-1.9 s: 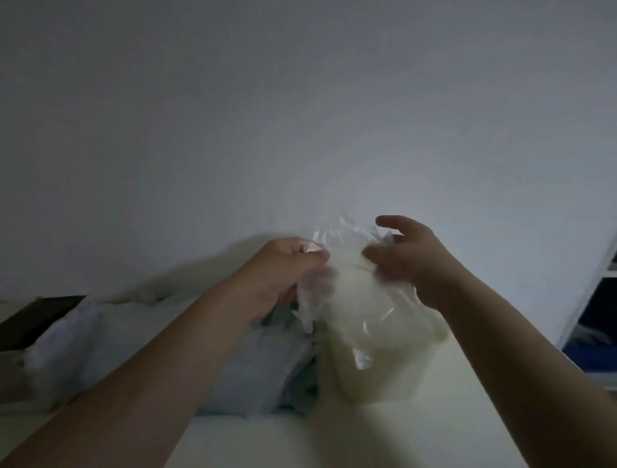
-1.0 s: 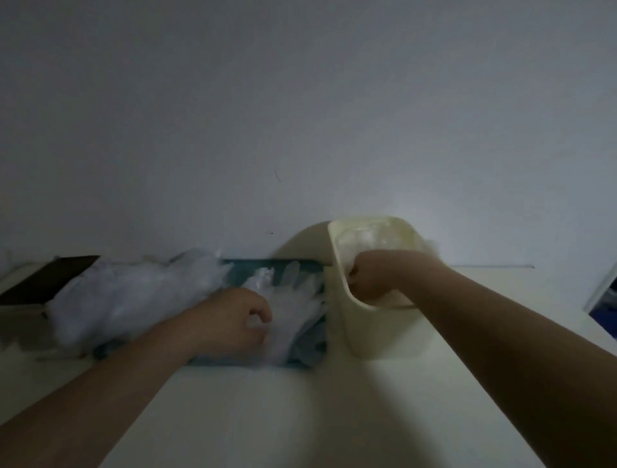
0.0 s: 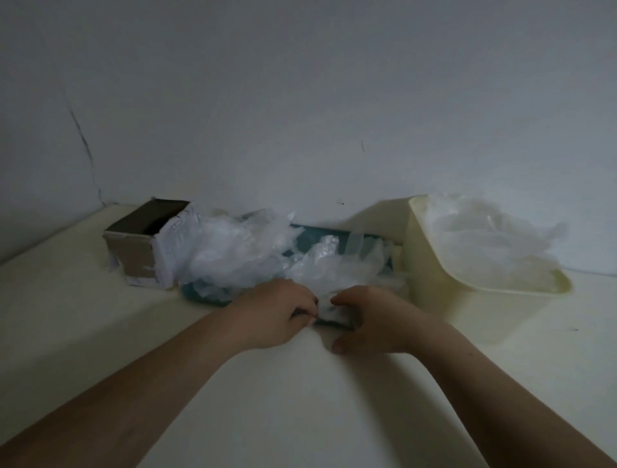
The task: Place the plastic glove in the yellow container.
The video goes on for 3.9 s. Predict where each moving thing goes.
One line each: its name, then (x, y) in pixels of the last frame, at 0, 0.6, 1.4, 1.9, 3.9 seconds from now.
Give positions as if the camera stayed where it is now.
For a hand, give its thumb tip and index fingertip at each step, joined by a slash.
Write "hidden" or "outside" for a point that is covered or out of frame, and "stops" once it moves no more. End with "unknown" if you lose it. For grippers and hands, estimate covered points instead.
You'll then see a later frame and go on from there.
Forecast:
clear plastic glove: (333, 278) (325, 277) (357, 254) (370, 303) (501, 210)
left hand: (314, 317)/(311, 322) (315, 256)/(309, 240) (308, 255)/(307, 258) (311, 258)/(319, 256) (493, 158)/(492, 164)
right hand: (332, 347)/(331, 295) (341, 242)/(338, 251) (358, 200)/(365, 224) (352, 279)/(360, 294) (521, 190)/(518, 186)

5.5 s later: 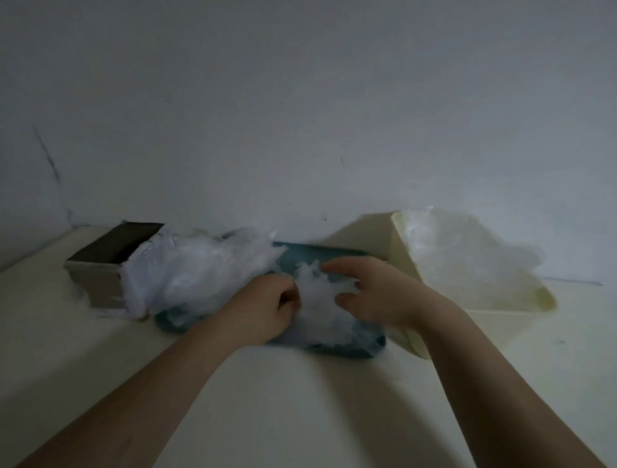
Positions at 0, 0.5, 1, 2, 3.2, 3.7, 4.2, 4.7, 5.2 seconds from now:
clear plastic glove: (318, 304) (310, 293) (320, 335) (320, 295) (354, 220) (428, 222) (478, 242) (460, 268) (451, 248)
left hand: (293, 302)/(294, 308) (307, 261)/(310, 261) (304, 300)/(297, 306) (268, 225)/(296, 251) (342, 189)/(315, 187) (428, 161)/(446, 166) (462, 198)/(458, 207) (442, 228)/(435, 230) (456, 269)/(443, 268)
right hand: (335, 297)/(319, 265) (313, 260)/(309, 259) (311, 308)/(314, 319) (331, 258)/(348, 275) (412, 191)/(402, 197) (486, 194)/(489, 206) unknown

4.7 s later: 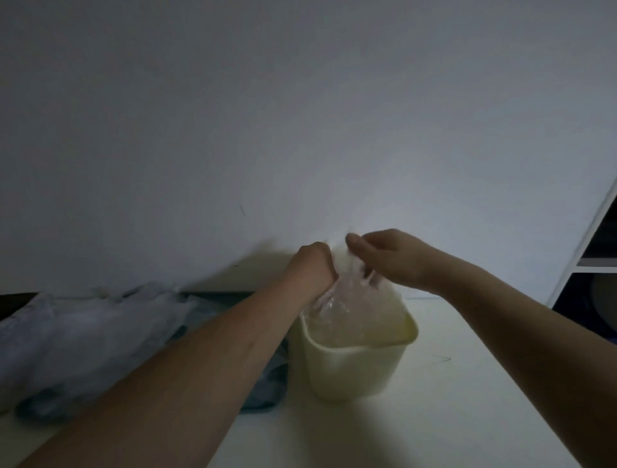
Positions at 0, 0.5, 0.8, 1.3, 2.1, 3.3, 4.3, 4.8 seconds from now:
clear plastic glove: (349, 304) (336, 287) (342, 290) (344, 291) stops
clear plastic glove: (233, 373) (233, 373) (233, 373) (237, 363) (165, 316) (189, 326) (153, 307) (151, 362)
left hand: (333, 267)/(329, 269) (335, 309)/(327, 308) (327, 321)/(323, 331) (243, 379)/(244, 384) (169, 299)/(173, 296) (204, 336)/(212, 318) (141, 285)/(126, 300) (158, 286)/(154, 297)
right hand: (346, 236)/(354, 265) (316, 337)/(315, 316) (324, 337)/(332, 321) (268, 289)/(248, 278) (228, 329)/(221, 290) (204, 319)/(198, 328) (213, 288)/(213, 284) (201, 335)/(197, 348)

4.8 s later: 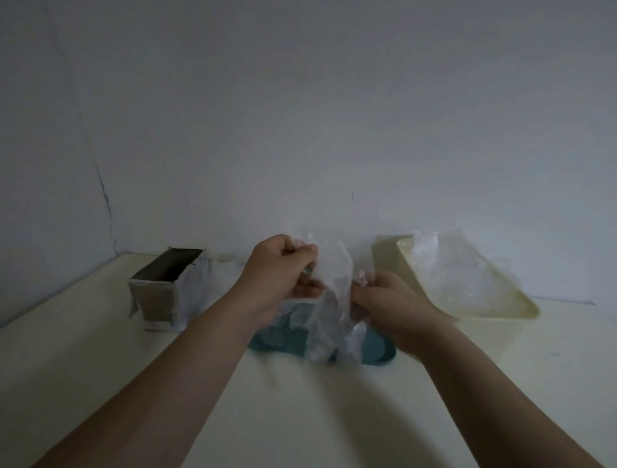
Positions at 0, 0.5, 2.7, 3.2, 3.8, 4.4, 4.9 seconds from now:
clear plastic glove: (330, 294) (347, 319) (465, 262) (463, 287) (431, 275) (455, 276) (455, 276)
pile of clear plastic gloves: (222, 280) (222, 280) (222, 280) (222, 280) (222, 280) (222, 280) (254, 277)
left hand: (315, 246)/(310, 254) (339, 309)/(328, 291) (447, 228)/(449, 231) (437, 249)/(439, 246) (401, 253)/(404, 247) (303, 281)/(289, 252) (290, 311)/(275, 282)
right hand: (342, 288)/(337, 299) (353, 311)/(342, 308) (478, 243)/(481, 225) (452, 241)/(440, 235) (418, 302)/(424, 281) (321, 286)/(317, 269) (304, 292)/(308, 278)

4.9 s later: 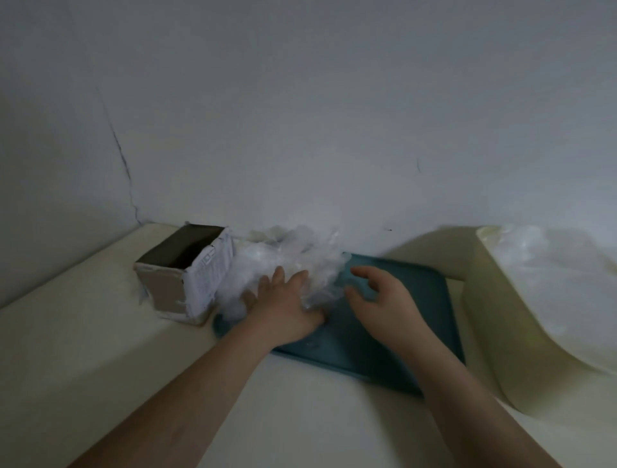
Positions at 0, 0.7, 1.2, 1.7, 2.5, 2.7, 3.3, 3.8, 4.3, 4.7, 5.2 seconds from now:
pile of clear plastic gloves: (284, 265) (344, 286) (346, 302) stops
clear plastic glove: hidden hidden (344, 258) (348, 262) (350, 270) (353, 297) (389, 314) (381, 330) (359, 316) (357, 305) (350, 296)
left hand: (326, 311)/(309, 271) (334, 294)/(329, 273) (319, 250)/(317, 262) (342, 218)/(341, 232) (310, 227)/(330, 242) (338, 242)/(344, 256) (336, 283)/(339, 269) (328, 275)/(328, 280) (335, 231)/(337, 245) (321, 220)/(337, 248) (295, 206)/(310, 209)
right hand: (346, 290)/(351, 272) (358, 298)/(365, 282) (361, 278)/(371, 240) (370, 262)/(372, 281) (428, 230)/(426, 215) (401, 219)/(386, 231) (375, 271)/(387, 293) (372, 303)/(370, 307) (358, 282)/(350, 286) (365, 268)/(363, 275) (386, 254)/(383, 274)

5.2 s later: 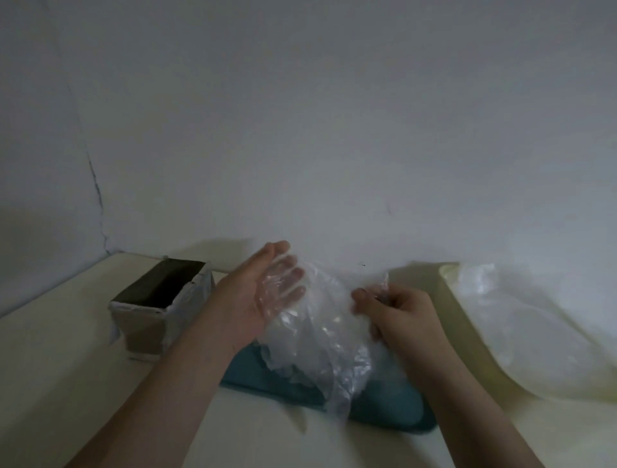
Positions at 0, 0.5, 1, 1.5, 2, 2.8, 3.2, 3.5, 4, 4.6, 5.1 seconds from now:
clear plastic glove: (328, 333) (446, 308) (457, 297) (511, 318) (483, 312) (521, 326) stops
clear plastic glove: hidden hidden hidden hidden hidden hidden hidden (321, 334) (333, 308) (349, 323) (347, 342)
left hand: (277, 247)/(290, 249) (354, 239)/(357, 247) (518, 165)/(521, 188) (488, 252)/(489, 271) (465, 267)/(453, 247) (319, 348)/(322, 339) (310, 347)/(302, 347) (310, 337)/(313, 342) (329, 308)/(317, 296) (317, 312)/(322, 319) (316, 309)/(306, 322)
right hand: (361, 293)/(358, 311) (517, 250)/(507, 272) (516, 281)/(510, 285) outside (464, 309)/(459, 285) (366, 321)/(351, 313) (327, 361)/(328, 336) (329, 366)/(330, 341) (365, 304)/(363, 324) (385, 273)/(347, 287) (345, 305)/(335, 308)

